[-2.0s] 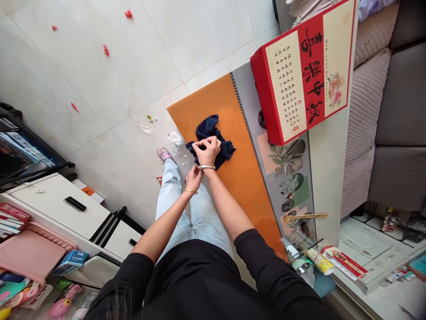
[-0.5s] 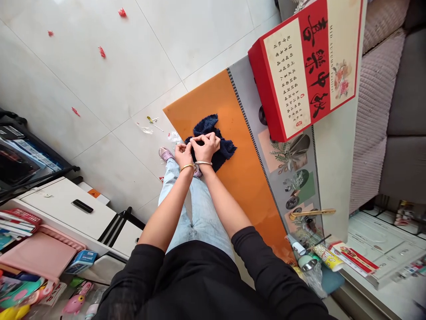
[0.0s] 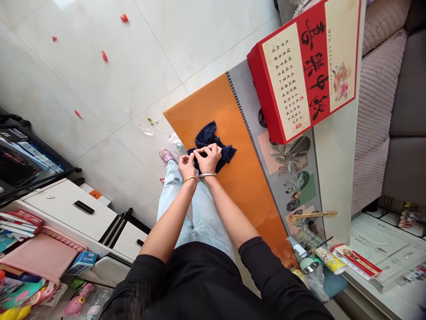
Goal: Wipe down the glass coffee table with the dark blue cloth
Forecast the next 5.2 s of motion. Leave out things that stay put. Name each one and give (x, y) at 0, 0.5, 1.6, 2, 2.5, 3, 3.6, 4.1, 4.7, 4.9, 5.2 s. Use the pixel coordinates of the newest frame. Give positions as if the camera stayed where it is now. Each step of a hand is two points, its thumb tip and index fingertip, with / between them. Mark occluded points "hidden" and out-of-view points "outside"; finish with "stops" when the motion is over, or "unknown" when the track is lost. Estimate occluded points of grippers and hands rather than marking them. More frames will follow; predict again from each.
dark blue cloth: (213, 147) (213, 145) (214, 148) (214, 148) (213, 146) (214, 148) (214, 152) (215, 152) (213, 155) stops
left hand: (190, 148)/(187, 155) (190, 146)/(187, 153) (191, 152)/(187, 155) (190, 150)/(188, 154) (189, 141)/(186, 145) (191, 146)/(189, 151) (190, 147)/(189, 151) (190, 149)/(189, 154) (185, 145)/(184, 150) unknown
right hand: (196, 146)/(196, 149) (196, 144)/(196, 148) (194, 153)/(193, 150) (194, 148)/(194, 149) (193, 138)/(193, 143) (195, 145)/(195, 150) (193, 146)/(195, 150) (194, 148)/(195, 153) (189, 146)/(191, 151) (191, 149)/(192, 154) (193, 152)/(194, 157)

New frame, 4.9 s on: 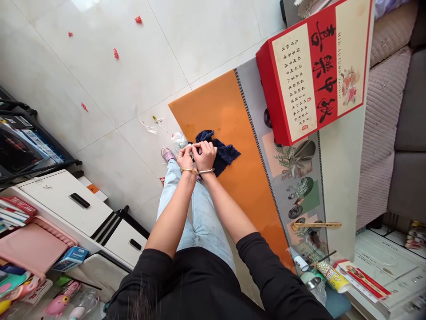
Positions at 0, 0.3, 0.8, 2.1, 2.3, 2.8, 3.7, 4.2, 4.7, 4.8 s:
dark blue cloth: (216, 152) (216, 153) (216, 150) (211, 141) (214, 146) (211, 140) (210, 140) (212, 146) stops
right hand: (193, 144)/(194, 149) (195, 148)/(196, 152) (192, 143)/(194, 148) (187, 130)/(188, 136) (192, 141)/(193, 146) (185, 127)/(187, 133) (187, 126)/(188, 131) (192, 137)/(193, 142) (189, 134)/(191, 140) (191, 139)/(192, 145)

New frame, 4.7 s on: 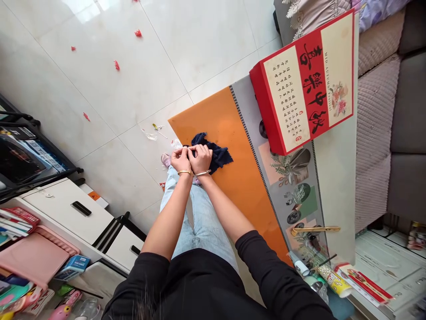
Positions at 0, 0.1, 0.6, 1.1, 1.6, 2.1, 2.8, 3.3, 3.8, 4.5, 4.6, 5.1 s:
left hand: (186, 145)/(183, 150) (188, 149)/(185, 154) (180, 137)/(177, 143) (182, 139)/(179, 146) (187, 149)/(185, 156) (181, 139)/(178, 145) (182, 141)/(179, 146) (185, 146)/(183, 152) (181, 139)/(180, 144) (186, 139)/(184, 142) (186, 138)/(183, 141) (189, 146)/(186, 148)
right hand: (189, 147)/(190, 152) (191, 151)/(192, 156) (183, 138)/(185, 143) (185, 141)/(187, 146) (191, 152)/(192, 156) (184, 142)/(186, 146) (186, 143)/(187, 148) (189, 149)/(190, 153) (185, 142)/(186, 146) (192, 142)/(192, 145) (192, 139)/(192, 143) (194, 144)/(193, 146)

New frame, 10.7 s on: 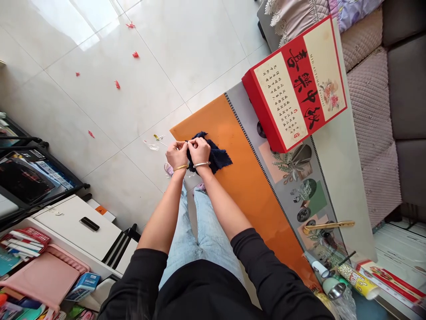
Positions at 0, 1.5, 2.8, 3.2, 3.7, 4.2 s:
dark blue cloth: (210, 153) (211, 157) (209, 154) (203, 142) (204, 143) (205, 146)
left hand: (185, 146)/(185, 146) (188, 156)/(188, 159) (182, 143)/(180, 151) (172, 127)/(169, 136) (177, 133)/(169, 138) (179, 135)/(169, 139)
right hand: (190, 143)/(189, 148) (193, 157)/(193, 159) (189, 145)/(190, 149) (178, 129)/(181, 133) (181, 134)/(184, 138) (183, 136)/(185, 139)

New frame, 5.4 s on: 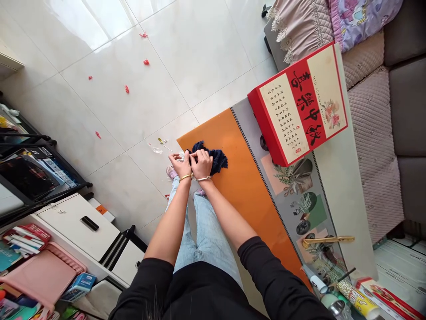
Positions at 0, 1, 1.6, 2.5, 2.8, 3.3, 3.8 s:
dark blue cloth: (210, 159) (209, 154) (210, 159) (226, 181) (210, 163) (202, 150) (226, 194)
left hand: (186, 150)/(178, 154) (183, 141)/(178, 149) (182, 143)/(179, 152) unknown
right hand: (190, 152)/(192, 156) (188, 144)/(189, 148) (187, 146)/(190, 151) (205, 190)/(206, 176) (189, 170)/(190, 156) (185, 157)/(181, 144) (214, 202)/(213, 191)

